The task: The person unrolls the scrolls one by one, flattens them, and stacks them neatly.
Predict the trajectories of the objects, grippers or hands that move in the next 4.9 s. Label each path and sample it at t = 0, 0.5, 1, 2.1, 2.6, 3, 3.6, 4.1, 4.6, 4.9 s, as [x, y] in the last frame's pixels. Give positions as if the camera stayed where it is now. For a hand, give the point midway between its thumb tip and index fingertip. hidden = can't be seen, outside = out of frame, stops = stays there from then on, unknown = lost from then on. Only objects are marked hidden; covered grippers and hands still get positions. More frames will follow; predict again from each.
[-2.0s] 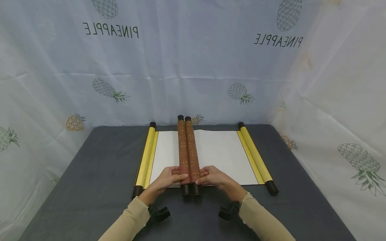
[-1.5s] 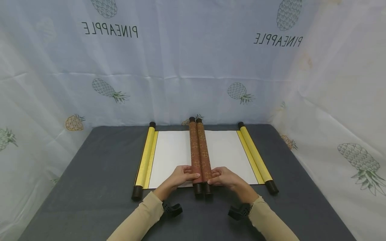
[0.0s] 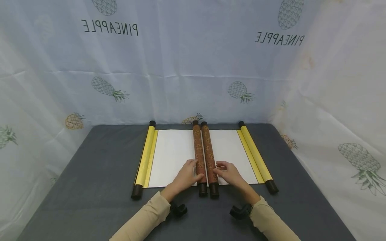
left hand: [200, 170] [202, 169] [201, 170] [197, 172] [193, 171] [190, 170] [186, 171] [181, 171] stops
right hand: [215, 169] [209, 167] [211, 168] [212, 172] [214, 170] [216, 170] [219, 170] [218, 170] [222, 170] [224, 170]

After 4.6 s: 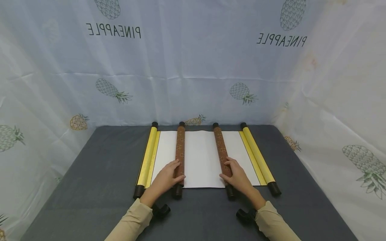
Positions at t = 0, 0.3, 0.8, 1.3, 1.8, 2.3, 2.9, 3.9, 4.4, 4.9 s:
left hand: [182, 172] [180, 172] [177, 172] [176, 172] [172, 170] [168, 170] [168, 173] [165, 172] [162, 173] [161, 175]
right hand: [223, 172] [225, 171] [228, 169] [232, 169] [231, 170] [235, 169] [236, 172] [239, 172] [244, 173] [249, 173]

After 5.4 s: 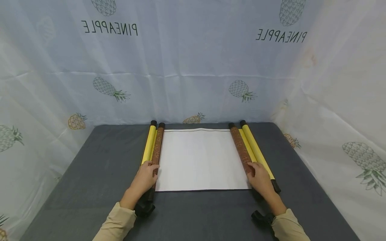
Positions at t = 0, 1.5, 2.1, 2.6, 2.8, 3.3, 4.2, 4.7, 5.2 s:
brown patterned scroll: [200, 159] [202, 159] [202, 159] [204, 158] [204, 156] [197, 154] [191, 155] [195, 155] [196, 156]
left hand: [154, 174] [152, 173] [154, 173] [150, 168] [147, 165] [137, 162] [129, 164] [133, 164] [134, 164]
right hand: [251, 170] [256, 168] [259, 168] [265, 167] [266, 167] [263, 166] [256, 166] [258, 166] [259, 168]

